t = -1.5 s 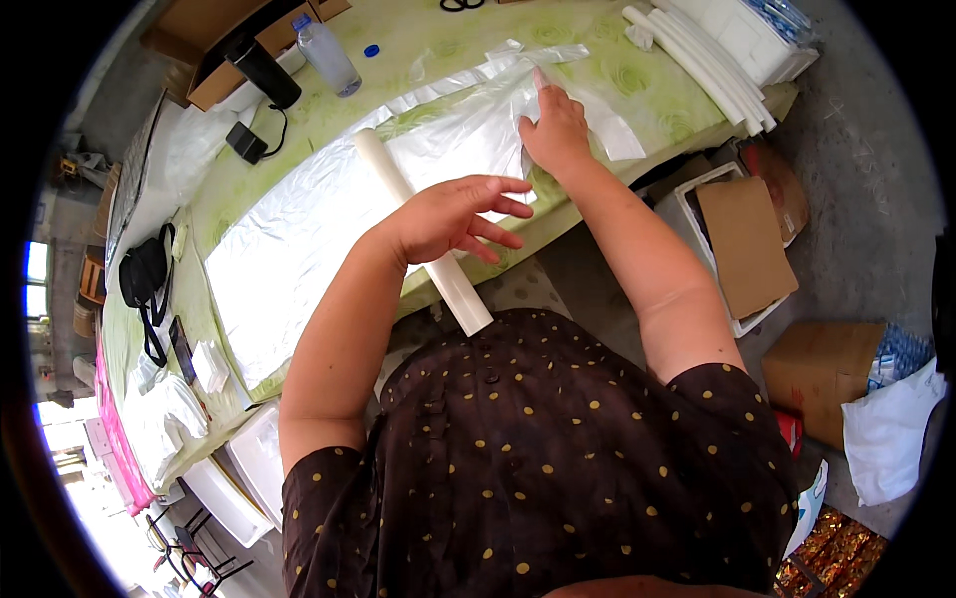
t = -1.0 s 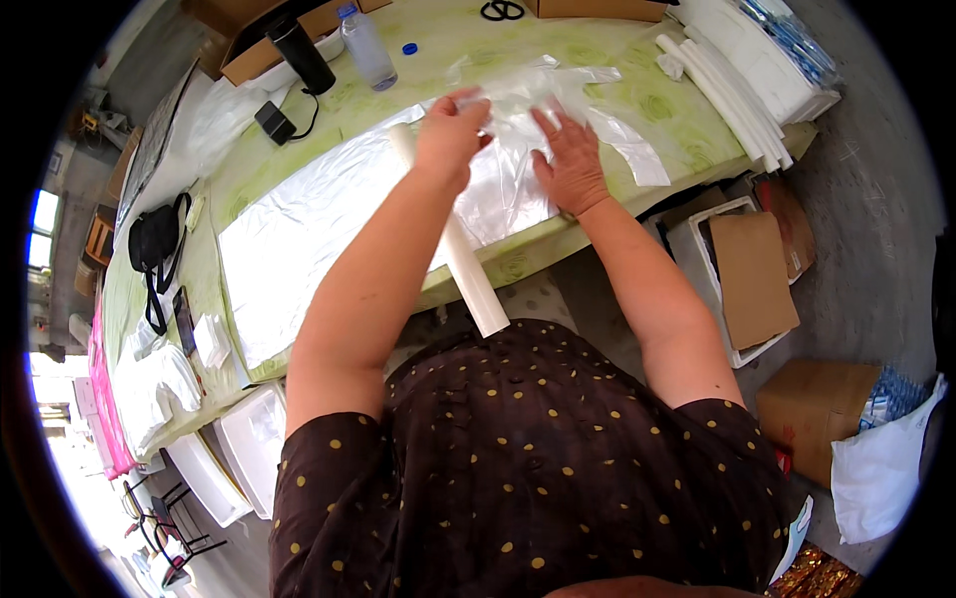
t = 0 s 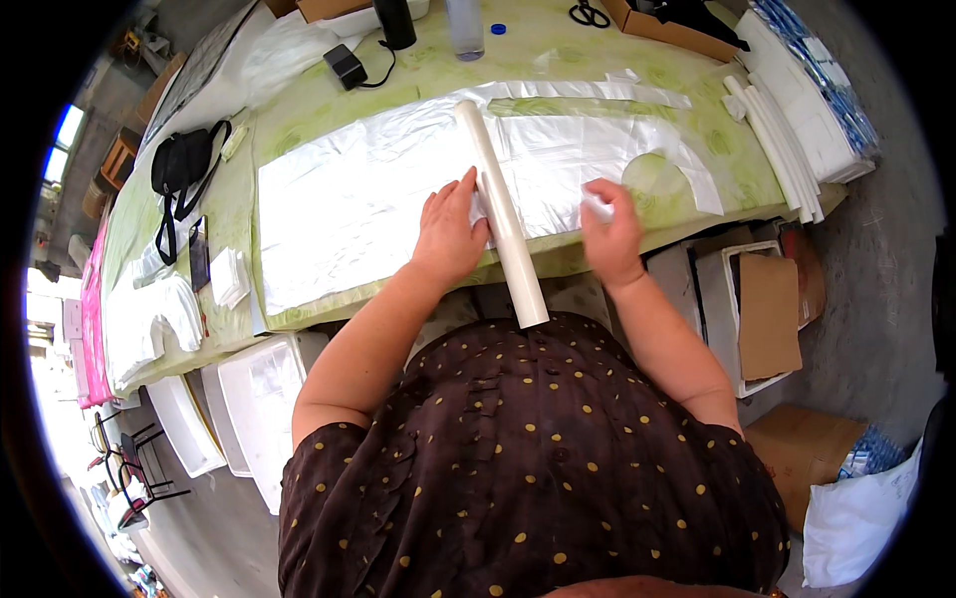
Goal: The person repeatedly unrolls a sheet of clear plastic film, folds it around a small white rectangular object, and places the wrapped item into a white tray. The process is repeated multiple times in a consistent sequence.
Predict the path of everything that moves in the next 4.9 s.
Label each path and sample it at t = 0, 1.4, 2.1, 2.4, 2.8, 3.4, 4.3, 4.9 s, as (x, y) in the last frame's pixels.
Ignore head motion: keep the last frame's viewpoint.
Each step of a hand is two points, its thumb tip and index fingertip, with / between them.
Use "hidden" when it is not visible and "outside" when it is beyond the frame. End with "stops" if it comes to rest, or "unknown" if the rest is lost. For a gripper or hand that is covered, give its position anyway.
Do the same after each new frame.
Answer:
white foam rolling tube: (502, 212) (475, 199) (443, 204) (445, 203) (446, 204) (431, 204) (270, 225) (322, 224)
thin translucent plastic apron sheet: (418, 191) (398, 190) (370, 197) (374, 196) (371, 198) (355, 206) (271, 217) (323, 223)
left hand: (478, 219)/(469, 169) (487, 203)/(475, 171) (445, 222)/(457, 187) (442, 221)/(454, 186) (442, 216)/(454, 182) (395, 267)/(400, 244) (326, 245)/(286, 217) (302, 203)/(310, 183)
right hand: (585, 208)/(590, 188) (505, 258)/(501, 226) (576, 79)/(598, 65) (665, 92)/(685, 79) (514, 141)/(524, 106) (437, 278)/(421, 251) (486, 324)/(476, 318) (479, 312)/(465, 277)

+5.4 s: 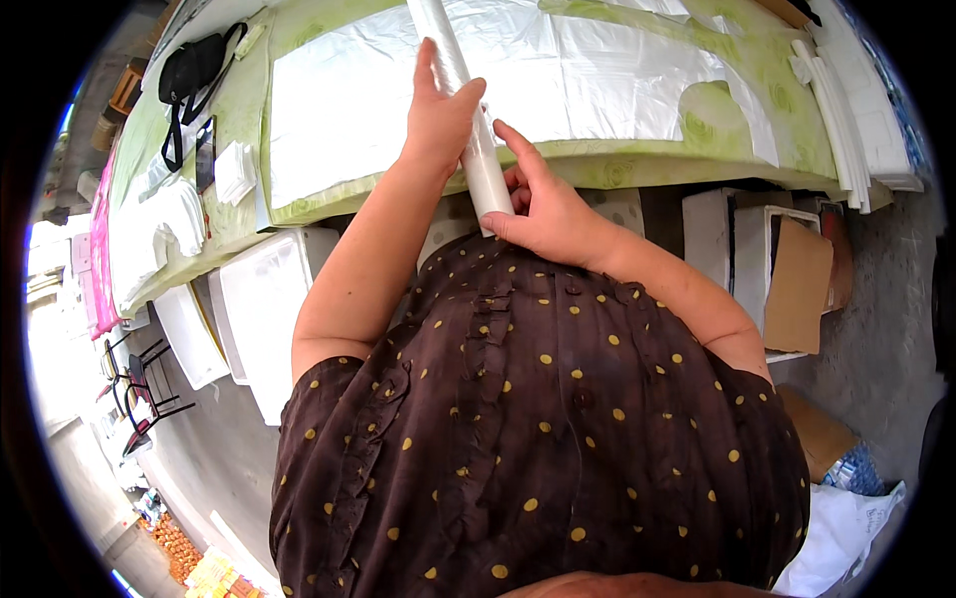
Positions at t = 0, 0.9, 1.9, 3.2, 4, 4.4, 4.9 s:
white foam rolling tube: (466, 105) (500, 97) (539, 128) (633, 159) (622, 40) stops
thin translucent plastic apron sheet: (466, 105) (492, 86) (514, 102) (539, 201) (521, 138) (522, 106) (524, 115)
left hand: (478, 79)/(429, 49) (546, 81)/(539, 68) (439, 29)/(441, 35) (509, 177)/(555, 151) (517, 171)/(544, 147) (496, 140)/(474, 76) (534, 146)/(521, 75)
right hand: (489, 224)/(495, 131) (541, 220)/(525, 140) (604, 257)/(608, 184) (699, 259)/(702, 204) (560, 169)/(559, 128) (531, 117)/(533, 115) (521, 111)/(534, 115)

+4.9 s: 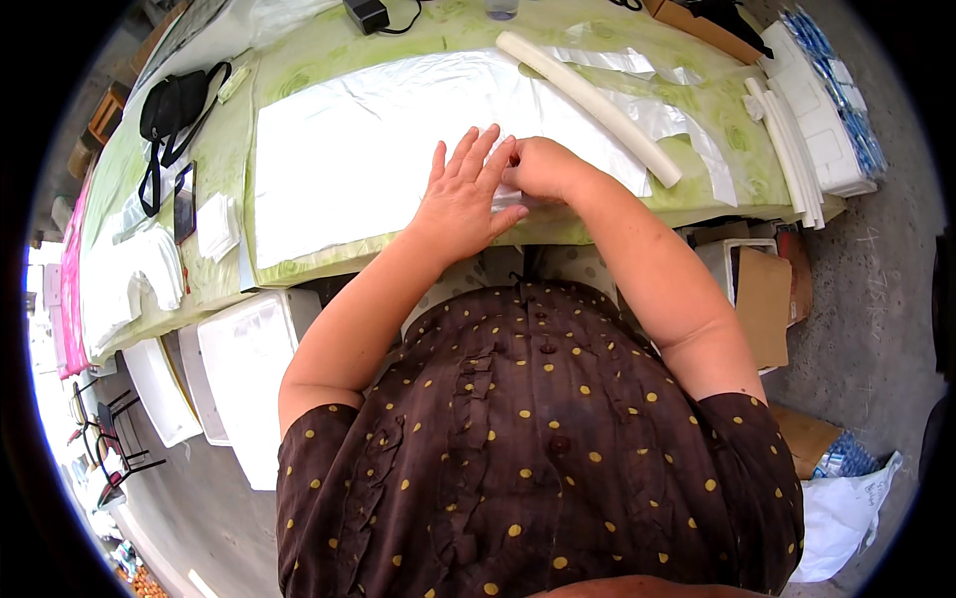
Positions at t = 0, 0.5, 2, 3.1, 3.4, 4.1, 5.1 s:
thin translucent plastic apron sheet: (505, 179) (501, 180) (500, 166) (495, 163) (492, 163) (509, 232) (513, 186)
left hand: (516, 209)/(505, 141) (522, 214)/(491, 140) (495, 246)/(478, 180) (502, 187)/(465, 116) (489, 123)/(435, 75) (488, 235)/(516, 197) (487, 200)/(478, 197)
right hand: (501, 175)/(511, 178) (501, 187)/(509, 159) (519, 198)/(516, 187) (514, 178)/(522, 145) (512, 178)/(521, 145) (519, 231)/(523, 207) (532, 199)/(541, 202)

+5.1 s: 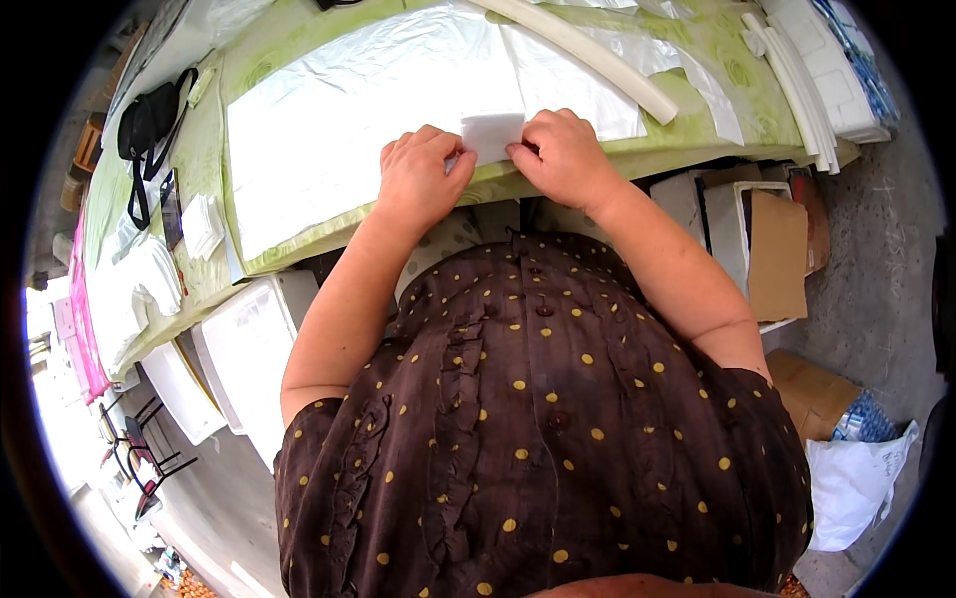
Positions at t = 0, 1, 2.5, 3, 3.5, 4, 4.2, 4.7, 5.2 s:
thin translucent plastic apron sheet: (491, 138) (494, 132) (388, 208) (202, 220) (215, 213) hidden hidden hidden hidden
stack of folded white plastic squares: (203, 226) (203, 226) (203, 226) (203, 226) (215, 223) (221, 226) (196, 256) (232, 351) (256, 326)
left hand: (465, 155)/(456, 153) (500, 179)/(487, 141) (365, 226)/(361, 208) (189, 224)/(186, 217) (219, 214)/(215, 217) (221, 204)/(188, 190) (186, 244)/(178, 234) (233, 348)/(221, 333) (249, 325)/(243, 314)
right hand: (513, 148)/(525, 151) (511, 143)/(499, 106) (494, 208)/(491, 188) (481, 236)/(473, 225) (464, 245)/(456, 237) (467, 245)/(459, 236) (473, 243)/(464, 232) (469, 250)/(461, 240) (472, 249)/(463, 240)

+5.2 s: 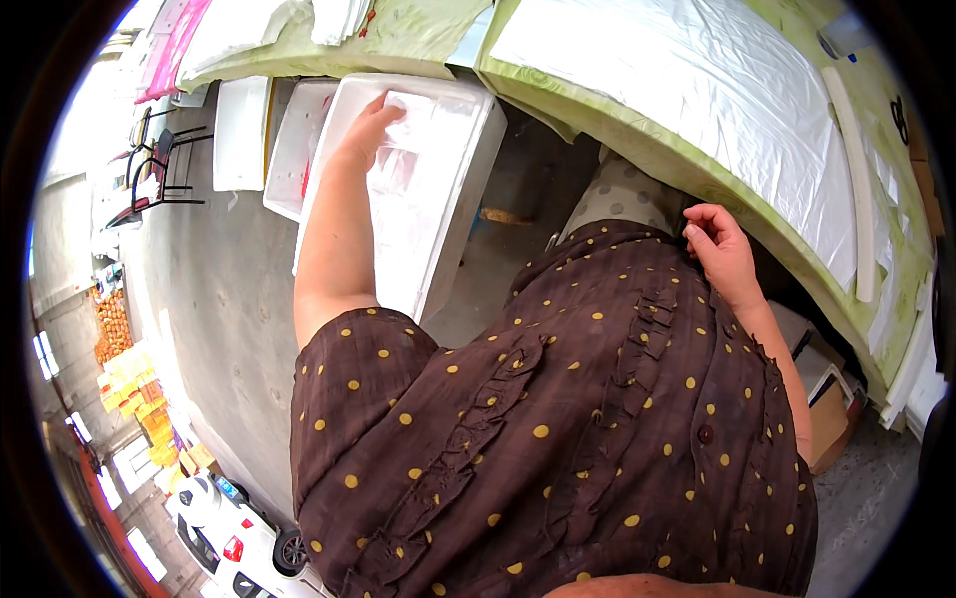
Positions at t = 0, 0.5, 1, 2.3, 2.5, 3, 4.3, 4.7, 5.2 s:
left hand: (399, 112)/(392, 100) (399, 111)/(377, 101) (411, 139)/(389, 123) (383, 126)/(381, 107) (372, 121)/(370, 108) (398, 119)/(379, 112) (384, 116)/(370, 108) (375, 111)/(360, 107) (336, 133)/(371, 146)

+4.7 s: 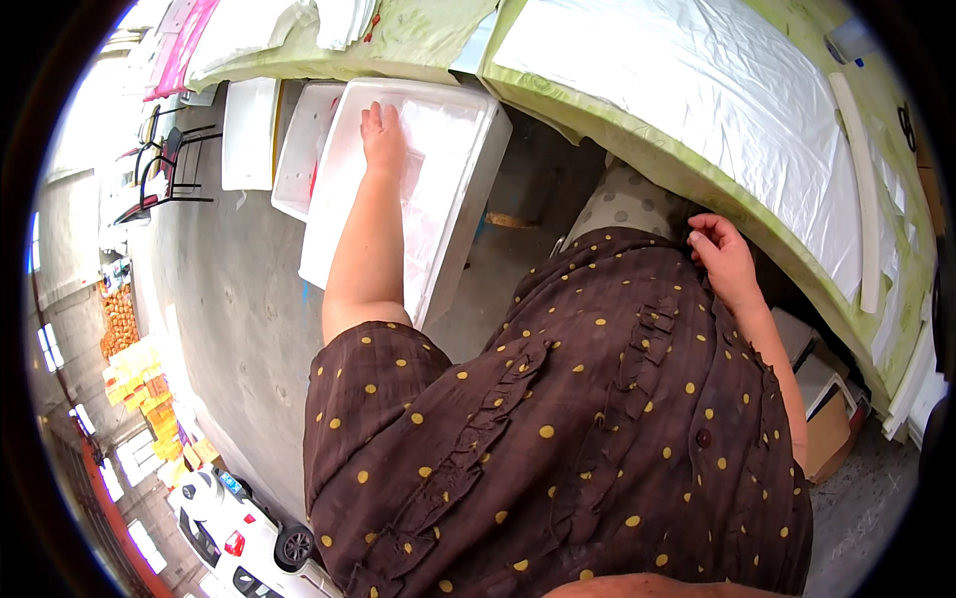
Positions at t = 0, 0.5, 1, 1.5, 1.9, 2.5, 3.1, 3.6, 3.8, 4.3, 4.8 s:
white foam rolling tube: (865, 187) (865, 187) (865, 187) (865, 187) (860, 177) (855, 196) (802, 179) (806, 177) (792, 167) (802, 176) (802, 176)
thin translucent plastic apron sheet: (710, 84) (710, 84) (710, 84) (710, 84) (710, 84) (710, 84) (710, 84) (695, 88) (693, 89) (767, 127) (630, 53)
left hand: (387, 109)/(371, 105) (347, 130)/(382, 143) (332, 131)/(360, 138) (352, 125)/(364, 111) (702, 116)/(705, 82) (694, 107)/(689, 74) (671, 104)/(671, 73) (794, 258)/(814, 246) (782, 256)/(791, 239) (890, 214)/(881, 192) outside
right hand: (692, 235)/(689, 224) (691, 235)/(688, 223) (694, 235)/(692, 224) (723, 235)/(724, 221) (851, 259)/(868, 243) (829, 274)/(845, 247) (783, 263)/(796, 234) (853, 223)/(867, 217) (874, 233)/(876, 232) (875, 235)/(891, 219) (822, 256)/(830, 243)

